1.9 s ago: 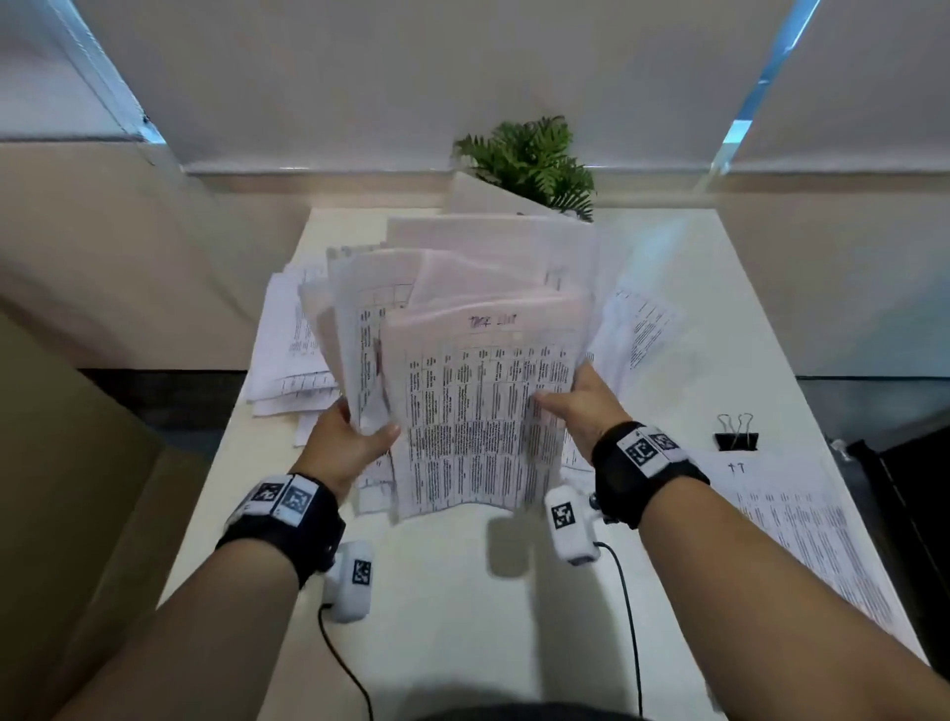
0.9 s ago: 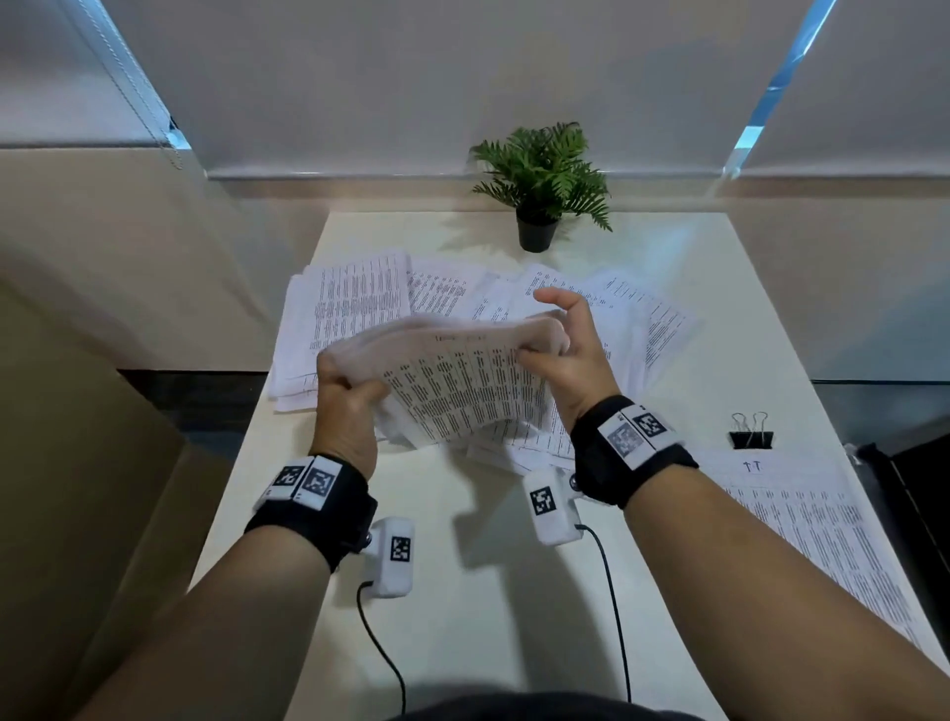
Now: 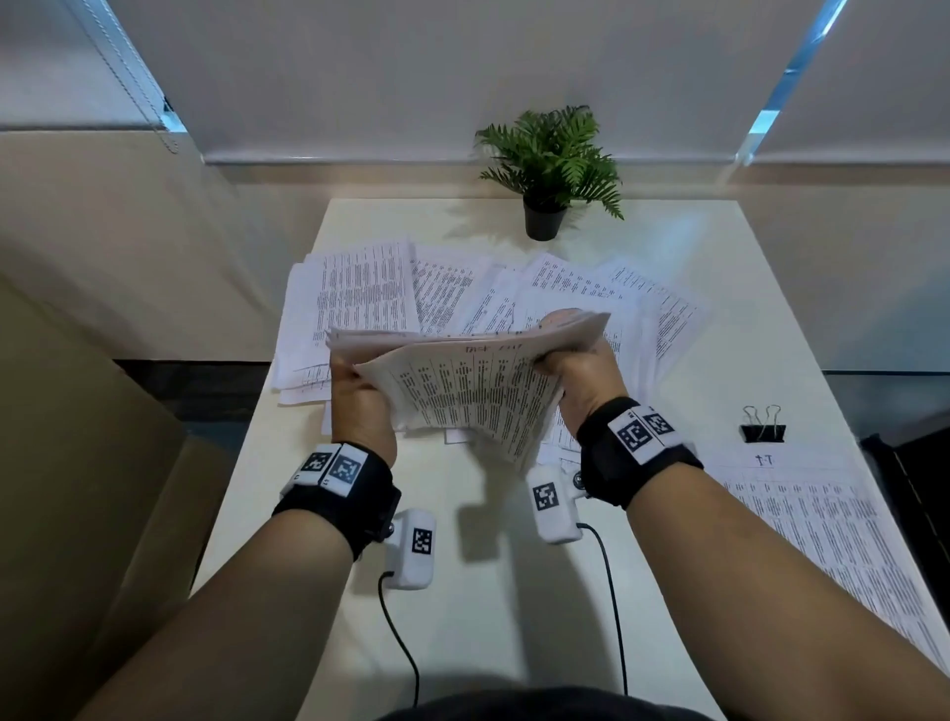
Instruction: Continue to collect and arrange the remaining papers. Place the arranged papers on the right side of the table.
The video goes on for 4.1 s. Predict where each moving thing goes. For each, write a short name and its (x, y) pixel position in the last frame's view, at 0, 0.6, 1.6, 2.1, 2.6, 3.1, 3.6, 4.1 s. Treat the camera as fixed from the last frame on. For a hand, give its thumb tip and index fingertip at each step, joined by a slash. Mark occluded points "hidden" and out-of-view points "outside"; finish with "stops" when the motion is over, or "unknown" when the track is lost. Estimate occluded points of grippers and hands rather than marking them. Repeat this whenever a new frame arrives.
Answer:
paper bundle headed Task List: (471, 384) (467, 386) (469, 381) (473, 364) (718, 479) (822, 576) (814, 544) (814, 544)
left hand: (382, 347)/(412, 334) (387, 383)/(379, 367) (405, 386)/(386, 366) (404, 374)/(405, 354) (631, 477)/(649, 441) (729, 560)/(742, 554) (707, 527)/(676, 489) (464, 411)/(428, 397)
right hand: (536, 371)/(534, 333) (528, 338)/(534, 325) (549, 372)/(568, 309) (557, 378)/(557, 383) (825, 483)/(828, 490) (928, 591)/(893, 568) (867, 555)/(866, 490) (640, 423)/(662, 402)

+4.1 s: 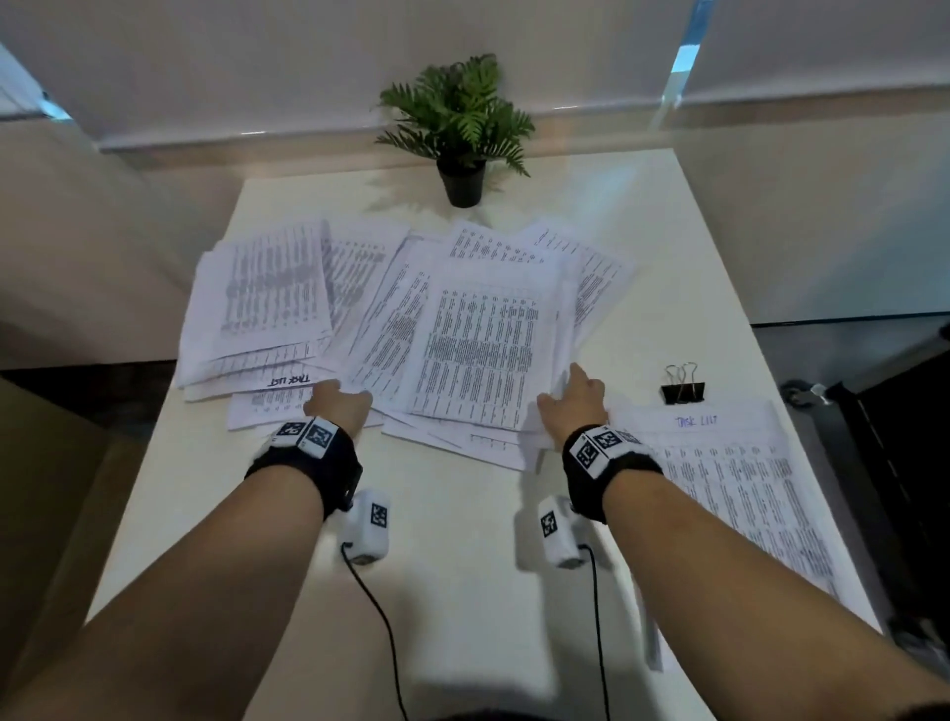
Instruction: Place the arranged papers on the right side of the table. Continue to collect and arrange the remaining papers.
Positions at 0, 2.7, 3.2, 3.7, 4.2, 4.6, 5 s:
bundle of printed papers: (478, 345) (402, 422) (353, 395) (382, 406) (351, 402) (414, 391) (453, 388)
left hand: (366, 394)/(334, 382) (316, 404)/(323, 380) (210, 431)/(195, 419) (149, 419)/(159, 405) (249, 427)/(256, 422) (293, 397)/(277, 380) (314, 406)/(293, 401)
right hand: (545, 392)/(572, 368) (464, 379)/(469, 370) (408, 377)/(417, 390) (434, 402)/(437, 397) (431, 373)/(436, 396) (461, 386)/(464, 392) (502, 366)/(513, 362)

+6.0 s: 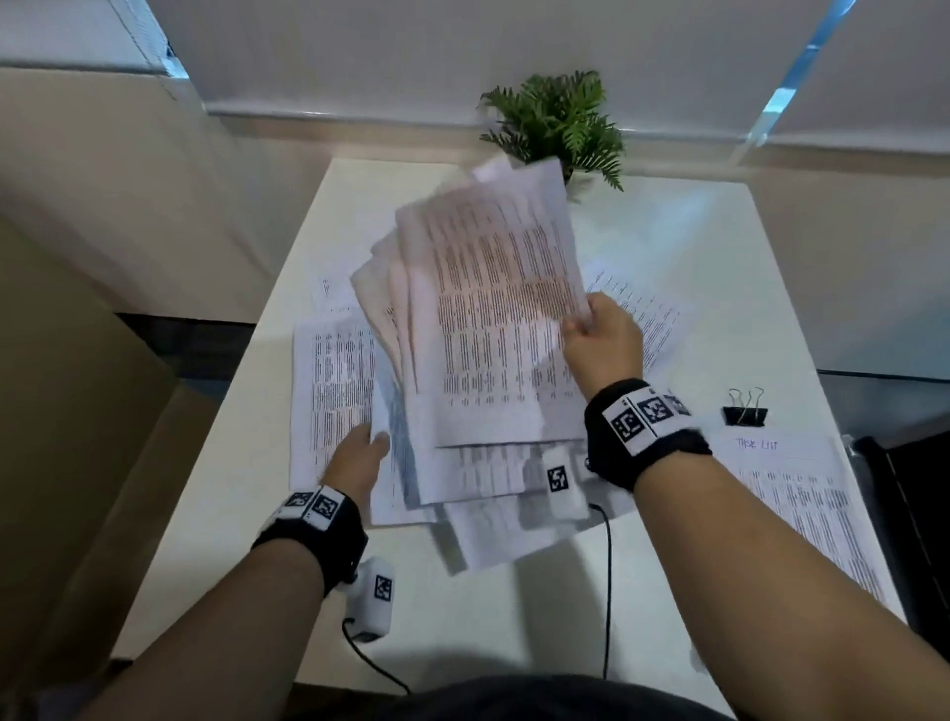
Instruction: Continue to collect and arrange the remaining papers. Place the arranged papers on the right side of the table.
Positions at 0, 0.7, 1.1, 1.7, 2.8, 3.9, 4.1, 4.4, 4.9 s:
bundle of printed papers: (482, 342) (511, 307) (520, 353) (502, 339) (500, 339) (747, 540) (739, 540) (734, 540) (780, 516)
left hand: (391, 433)/(378, 427) (429, 364)/(427, 329) (454, 378)/(426, 324) (434, 366)/(411, 314) (447, 384)/(429, 347) (700, 552)/(704, 549) (685, 551)/(656, 497) (679, 535)/(657, 491) (508, 386)/(489, 359)
right hand: (572, 318)/(565, 315) (570, 348)/(579, 309) (602, 358)/(635, 294) (599, 346)/(606, 297) (578, 368)/(579, 334) (890, 557)/(869, 515) (880, 554)/(877, 507) (868, 562)/(859, 508) (630, 426)/(625, 388)

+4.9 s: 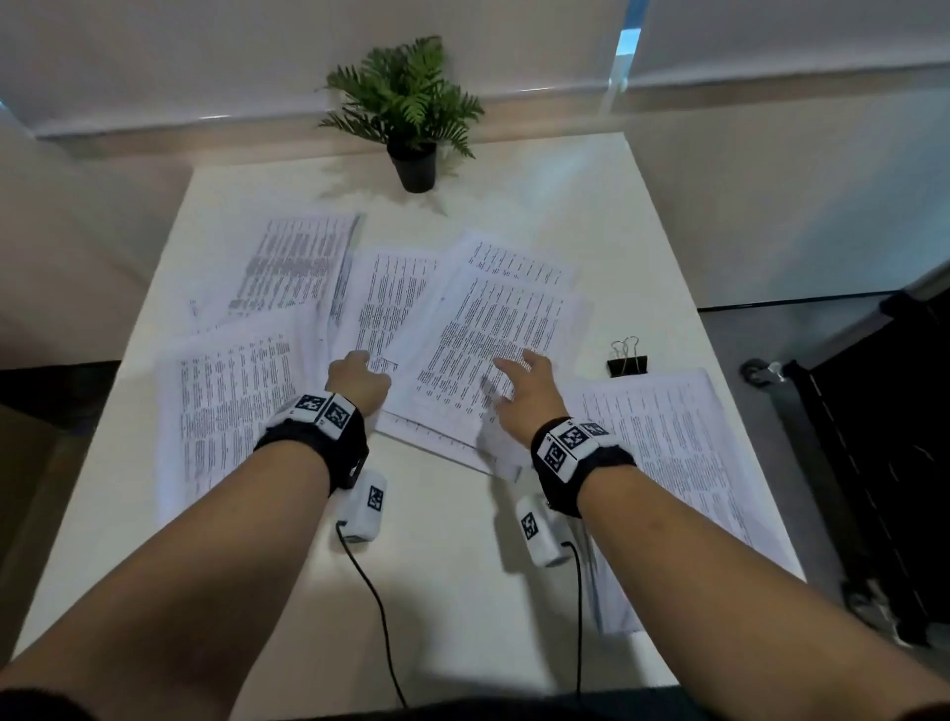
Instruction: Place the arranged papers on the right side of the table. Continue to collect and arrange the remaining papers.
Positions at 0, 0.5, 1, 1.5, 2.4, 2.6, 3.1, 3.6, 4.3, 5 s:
bundle of printed papers: (475, 349) (436, 333) (395, 358) (278, 281) (213, 405) (190, 410) (203, 348) (278, 357) (299, 439) (143, 304)
left hand: (379, 379)/(363, 354) (368, 324)/(345, 326) (371, 378)/(368, 353) (295, 364)/(266, 329) (193, 412)/(194, 420) (200, 414)/(196, 409) (187, 352)/(188, 360) (268, 372)/(256, 381) (249, 414)/(244, 370) (211, 374)/(173, 342)
right hand: (503, 398)/(496, 360) (491, 363)/(503, 325) (476, 359)/(530, 318) (405, 311)/(409, 252) (315, 386)/(324, 384) (306, 385)/(316, 374) (353, 372)/(354, 340) (374, 346)/(421, 323) (389, 397)/(400, 387) (300, 305)/(273, 283)

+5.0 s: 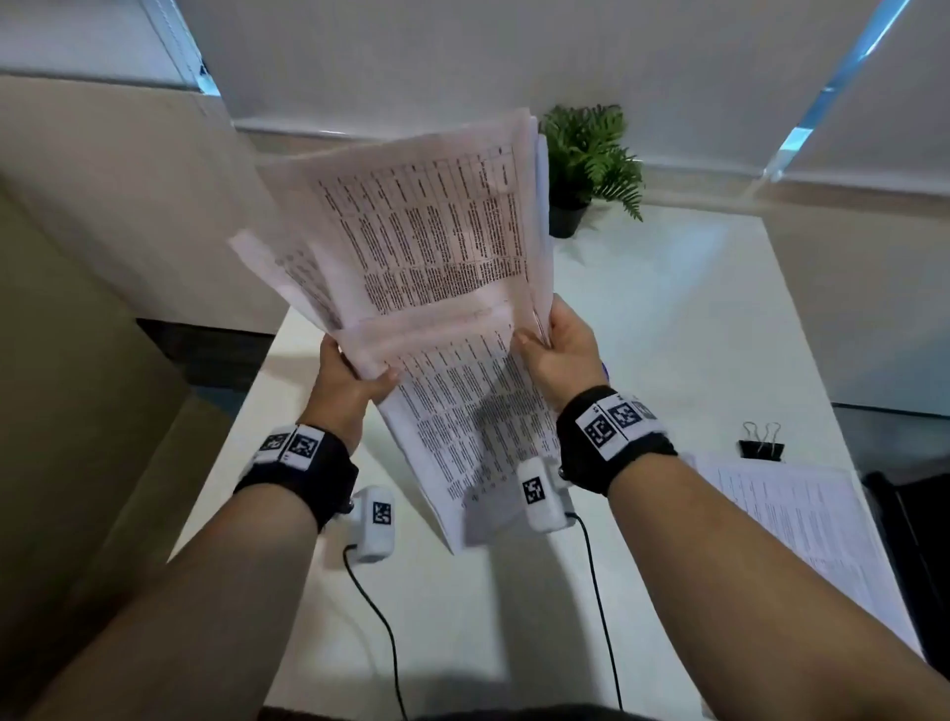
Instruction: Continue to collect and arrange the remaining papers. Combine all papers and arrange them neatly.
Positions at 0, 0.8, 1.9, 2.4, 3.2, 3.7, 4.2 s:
bundle of printed papers: (445, 320) (500, 371) (497, 338) (532, 398) (763, 552) (759, 583) (648, 358)
left hand: (395, 377)/(364, 340) (450, 390)/(426, 341) (431, 355)/(410, 309) (465, 425)/(445, 380) (715, 544)/(687, 523) (701, 564)/(715, 568) (560, 400)/(560, 347)
right hand: (519, 337)/(507, 313) (579, 383)/(584, 327) (588, 354)/(625, 292) (608, 423)/(611, 375) (888, 569)/(864, 531) (852, 595)/(850, 588) (756, 387)/(766, 363)

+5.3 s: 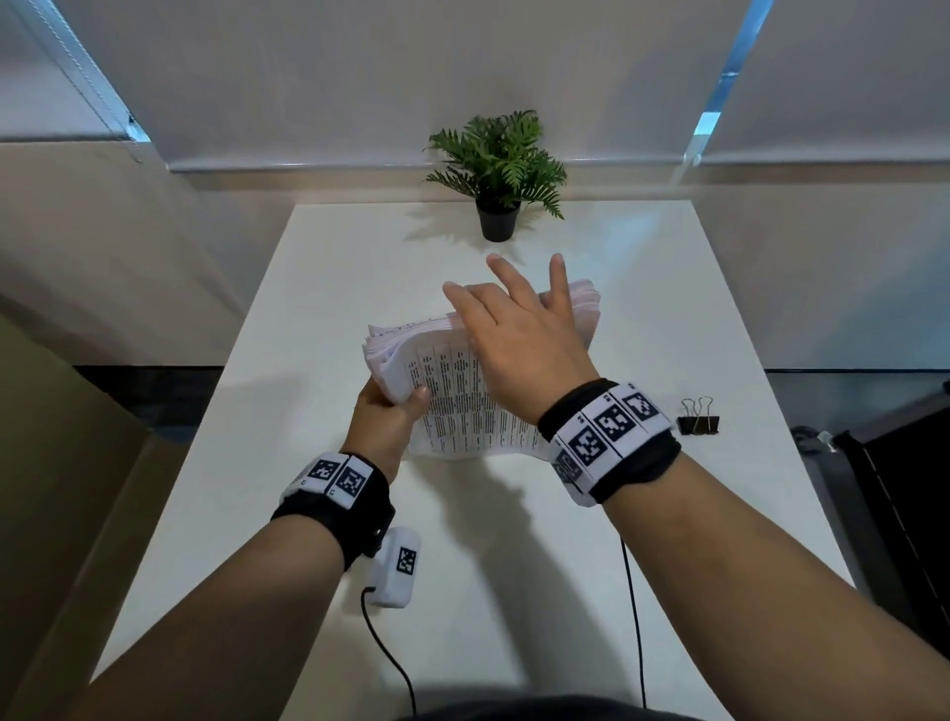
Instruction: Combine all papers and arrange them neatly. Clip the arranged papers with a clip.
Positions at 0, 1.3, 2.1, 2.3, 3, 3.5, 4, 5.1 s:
bundle of printed papers: (460, 379) (467, 379) (446, 384) (464, 386) (512, 500) (519, 520) (526, 523) (521, 529)
black binder clip: (698, 424) (698, 424) (698, 424) (698, 424) (698, 424) (698, 424) (698, 424) (516, 445)
left hand: (429, 389)/(418, 365) (416, 391)/(390, 355) (417, 398)/(413, 367) (416, 392)/(409, 361) (465, 464)/(444, 452) (473, 466)/(463, 396) (490, 429)/(494, 421) (494, 429)/(494, 416)
right hand: (494, 345)/(460, 293) (536, 375)/(543, 331) (488, 371)/(432, 311) (513, 327)/(496, 274) (584, 454)/(585, 438) (588, 474)/(589, 461) (590, 453)/(596, 440) (521, 425)/(536, 431)

